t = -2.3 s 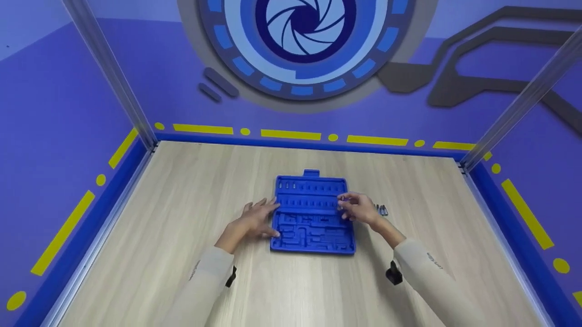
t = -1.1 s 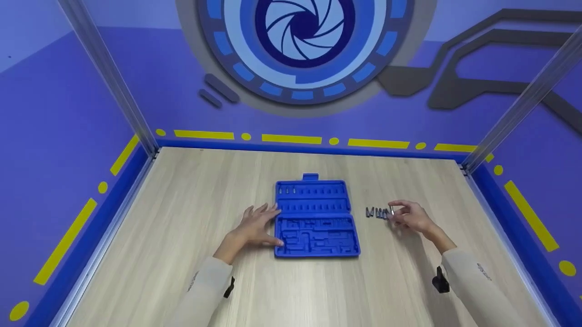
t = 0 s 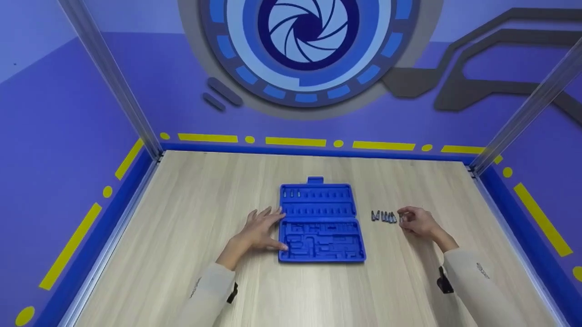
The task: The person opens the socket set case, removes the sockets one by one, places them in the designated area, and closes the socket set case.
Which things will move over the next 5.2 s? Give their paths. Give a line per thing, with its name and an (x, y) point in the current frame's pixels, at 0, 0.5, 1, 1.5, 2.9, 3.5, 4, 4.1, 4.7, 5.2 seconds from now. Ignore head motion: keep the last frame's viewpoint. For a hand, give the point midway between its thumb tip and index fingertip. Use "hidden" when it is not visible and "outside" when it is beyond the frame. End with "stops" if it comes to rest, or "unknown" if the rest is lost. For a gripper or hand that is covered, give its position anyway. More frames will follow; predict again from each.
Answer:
right hand: (402, 222) (399, 222) (400, 215) (370, 210) (304, 200) (302, 197) (303, 196) (303, 196) (304, 197) (300, 199)

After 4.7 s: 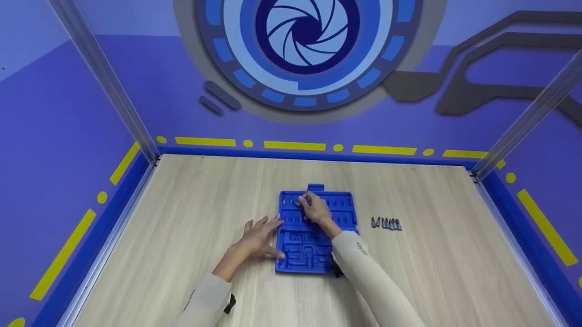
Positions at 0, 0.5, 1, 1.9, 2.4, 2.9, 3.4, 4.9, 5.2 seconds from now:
small metal bit socket: (298, 202) (295, 202) (295, 203) (315, 209) (326, 201) (334, 201) (351, 202) (407, 226) (407, 225)
right hand: (303, 203) (299, 205) (300, 206) (319, 215) (330, 208) (338, 206) (354, 201) (407, 225) (407, 224)

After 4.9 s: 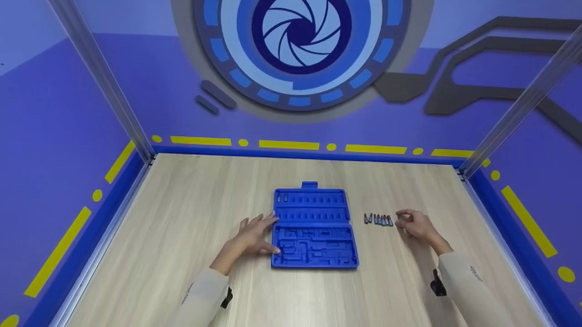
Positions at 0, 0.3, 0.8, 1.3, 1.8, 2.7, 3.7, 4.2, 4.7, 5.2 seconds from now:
right hand: (399, 221) (398, 220) (395, 222) (394, 221) (380, 211) (312, 207) (288, 198) (288, 199) (286, 202) (293, 202)

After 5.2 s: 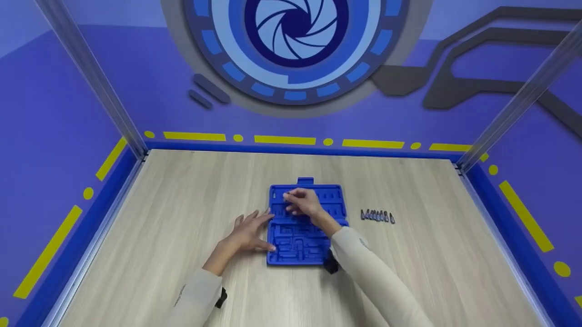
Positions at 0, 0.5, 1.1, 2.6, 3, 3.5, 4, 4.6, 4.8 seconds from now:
small metal bit socket: (286, 195) (310, 205) (344, 208) (394, 211) (402, 217) (401, 220) (396, 218) stops
right hand: (289, 199) (312, 206) (346, 211) (395, 213) (402, 219) (400, 223) (396, 221) stops

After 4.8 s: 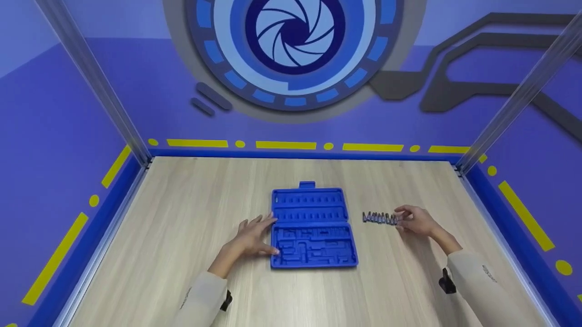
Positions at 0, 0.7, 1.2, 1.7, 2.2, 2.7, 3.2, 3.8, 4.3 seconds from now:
right hand: (399, 220) (362, 209) (320, 204) (284, 201) stops

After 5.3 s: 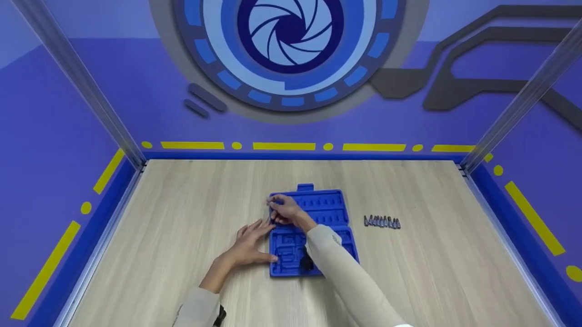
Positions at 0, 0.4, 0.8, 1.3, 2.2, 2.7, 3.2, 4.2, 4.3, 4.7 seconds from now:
small metal bit socket: (272, 202) (277, 202) (278, 201) (294, 200) (332, 209) (356, 215) (376, 218) (410, 224) stops
right hand: (273, 206) (278, 205) (281, 203) (296, 201) (336, 208) (358, 216) (378, 221) (410, 227) stops

